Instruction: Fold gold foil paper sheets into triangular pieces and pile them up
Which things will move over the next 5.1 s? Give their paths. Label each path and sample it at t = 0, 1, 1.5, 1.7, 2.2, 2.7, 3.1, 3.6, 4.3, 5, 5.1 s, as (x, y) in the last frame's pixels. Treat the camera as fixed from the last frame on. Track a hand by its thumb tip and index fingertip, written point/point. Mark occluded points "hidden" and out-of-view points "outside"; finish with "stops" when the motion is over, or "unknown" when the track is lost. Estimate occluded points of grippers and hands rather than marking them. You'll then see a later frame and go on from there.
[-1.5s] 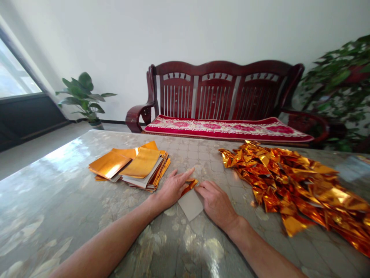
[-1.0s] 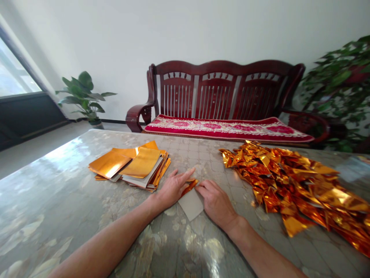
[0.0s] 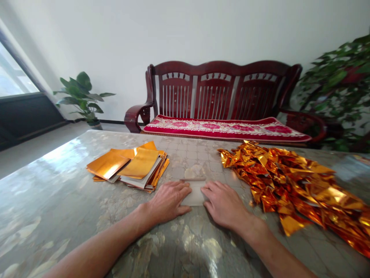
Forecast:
gold foil paper sheet: (195, 193) (195, 185) stops
left hand: (189, 209)/(192, 195) (189, 186)/(187, 191) (184, 181)/(180, 188) (184, 184)/(180, 189) (183, 184)/(179, 187) (182, 184)/(179, 187) (182, 184)/(179, 185) (182, 183)/(178, 186) (183, 184)/(182, 184) (190, 201)/(190, 197) (189, 203)/(189, 197)
right hand: (206, 201)/(203, 196) (205, 182)/(205, 186) (204, 181)/(206, 187) (205, 180)/(206, 187) (203, 182)/(205, 187) (203, 182)/(205, 185) (202, 182)/(205, 185) (202, 183)/(205, 184) (202, 182)/(205, 184) (195, 197)/(188, 185) (191, 204)/(188, 187)

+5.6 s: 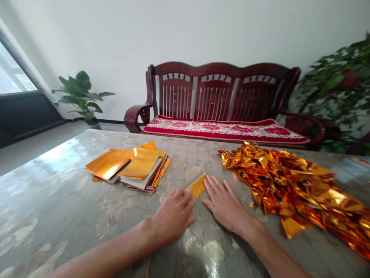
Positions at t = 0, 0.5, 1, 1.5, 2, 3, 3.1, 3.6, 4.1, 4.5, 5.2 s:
left hand: (197, 219)/(197, 201) (189, 196)/(197, 195) (188, 192)/(196, 191) (189, 192)/(195, 191) (191, 196)/(195, 192) (186, 188)/(192, 190) (186, 188)/(191, 190) (184, 188)/(190, 191) (185, 188)/(190, 192) (186, 188)/(189, 192) (182, 190)/(190, 192)
right hand: (204, 198)/(203, 181) (202, 195)/(199, 197) (201, 196)/(199, 198) (199, 198)/(198, 200) (198, 194)/(198, 198) (197, 187)/(198, 191) stops

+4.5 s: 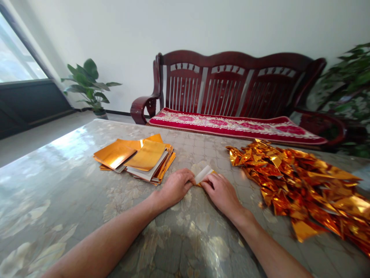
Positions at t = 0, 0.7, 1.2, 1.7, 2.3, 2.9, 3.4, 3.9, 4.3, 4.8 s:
gold foil paper sheet: (202, 177) (202, 177) (203, 177) (205, 174) (202, 179) (208, 172) (203, 185) (203, 188) (205, 190) (213, 187)
left hand: (192, 182)/(195, 186) (188, 184)/(196, 187) (192, 183)/(199, 181) (197, 181)/(201, 173) (207, 188)/(204, 168) (204, 182)/(209, 174) (195, 178)/(200, 177) (190, 180)/(199, 177) (190, 177)/(192, 176) (192, 179)/(194, 182)
right hand: (203, 181)/(204, 185) (203, 182)/(205, 186) (206, 177)/(205, 181) (211, 172)/(211, 179) (210, 176)/(210, 181) (206, 183)/(201, 184) (212, 182)/(216, 173) (213, 185)/(210, 187) (213, 186)/(214, 187) (215, 184)/(219, 184)

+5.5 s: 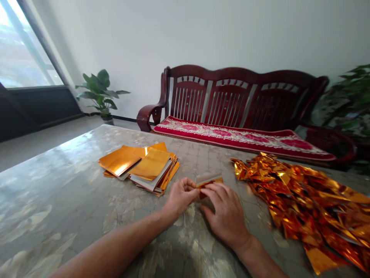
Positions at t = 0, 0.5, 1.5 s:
left hand: (201, 191)/(195, 189) (194, 192)/(197, 190) (191, 196)/(200, 199)
right hand: (206, 202)/(204, 191) (210, 197)/(206, 197) (205, 195)/(207, 201)

